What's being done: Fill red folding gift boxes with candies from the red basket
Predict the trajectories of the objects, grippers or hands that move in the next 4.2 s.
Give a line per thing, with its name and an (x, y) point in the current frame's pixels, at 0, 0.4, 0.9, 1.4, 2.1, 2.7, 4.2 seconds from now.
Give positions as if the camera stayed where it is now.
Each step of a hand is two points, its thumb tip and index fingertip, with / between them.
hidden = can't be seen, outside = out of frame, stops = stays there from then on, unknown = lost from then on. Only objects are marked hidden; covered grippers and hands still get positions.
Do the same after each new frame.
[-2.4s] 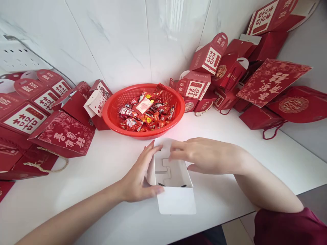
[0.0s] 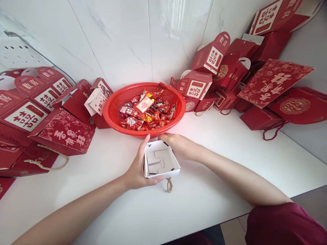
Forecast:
red gift box with gold rope handle: (161, 161) (163, 161) (161, 161) (161, 156) (157, 154) stops
bright red wrapped candy: hidden hidden hidden hidden hidden (151, 121) (161, 163)
left hand: (163, 179)/(149, 136) (163, 180)/(152, 136) (162, 179)/(148, 137) (162, 174)/(147, 137) (160, 172)/(150, 139) stops
right hand: (166, 149)/(162, 147) (168, 146)/(166, 141) (166, 137)/(159, 138) (179, 139)/(180, 144) (150, 123)/(154, 121) (153, 128)/(145, 126) (152, 105)/(144, 102)

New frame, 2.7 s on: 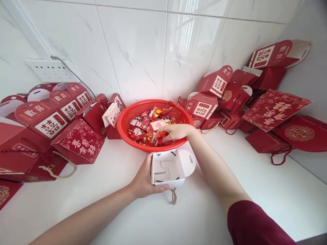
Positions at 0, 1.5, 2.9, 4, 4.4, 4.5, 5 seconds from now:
bright red wrapped candy: (161, 135) (169, 179) stops
pink and white candy packet: (158, 125) (162, 126) hidden (147, 125) stops
right hand: (164, 142)/(156, 140) (165, 122)/(158, 118) (137, 141)/(131, 139) (165, 105)/(161, 105) (164, 116)/(166, 115) (166, 116)/(167, 116) (166, 118)/(167, 117)

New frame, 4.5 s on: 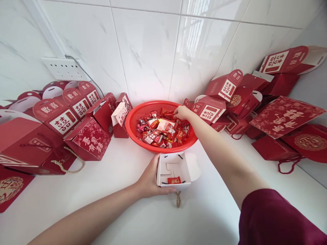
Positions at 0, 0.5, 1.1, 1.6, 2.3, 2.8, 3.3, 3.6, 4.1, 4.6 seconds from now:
dark red wrapped candy: hidden hidden hidden hidden (172, 126) (173, 123) (182, 131) (178, 152) (177, 170) (177, 170)
right hand: (172, 117)/(173, 117) (172, 119)/(173, 118) (175, 130)/(173, 126) (175, 132)/(174, 127) (175, 130)/(172, 125) (177, 124)/(175, 124) (185, 127)/(179, 124) (185, 140)/(178, 144) (178, 135)/(183, 143) (181, 136)/(180, 140)

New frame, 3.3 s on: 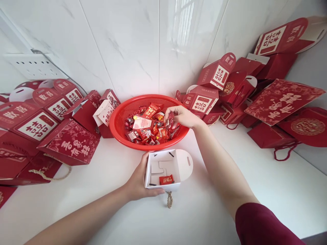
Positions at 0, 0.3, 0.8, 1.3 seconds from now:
dark red wrapped candy: (172, 127) (166, 151) (166, 169) (166, 169)
right hand: (174, 122)/(166, 120) (169, 138)/(161, 144) (167, 131)/(173, 139) (172, 131)/(171, 136)

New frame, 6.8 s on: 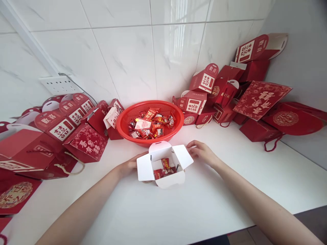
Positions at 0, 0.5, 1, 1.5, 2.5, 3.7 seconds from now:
red gift box with gold rope handle: (165, 167) (169, 175) (164, 171) (167, 170) (41, 211) (37, 196)
left hand: (148, 162)/(157, 154) (158, 164)/(165, 159) (156, 163)/(161, 151) (172, 186)/(170, 157) (37, 215)/(27, 200) (32, 197)/(30, 182)
right hand: (192, 148)/(188, 147) (185, 199)/(178, 148) (176, 189)/(171, 170) (177, 167)/(173, 155) (183, 175)/(176, 172) (184, 174)/(175, 172)

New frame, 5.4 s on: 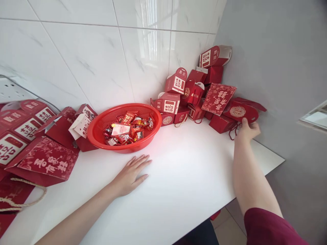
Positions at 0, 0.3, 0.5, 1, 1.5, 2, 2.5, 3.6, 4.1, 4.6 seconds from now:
red gift box with red cord handle: hidden (243, 99) (177, 128) (138, 183) (139, 172) (140, 173) (143, 177) (140, 177) (141, 179) (140, 173)
left hand: (147, 175)/(152, 161) (147, 176)/(153, 163) (135, 172)/(142, 167) (125, 188)/(138, 174) (142, 180)/(143, 176) (150, 189)/(137, 191) (153, 201)/(136, 196) (152, 202)/(145, 158) (149, 202)/(145, 159) (147, 200)/(143, 157)

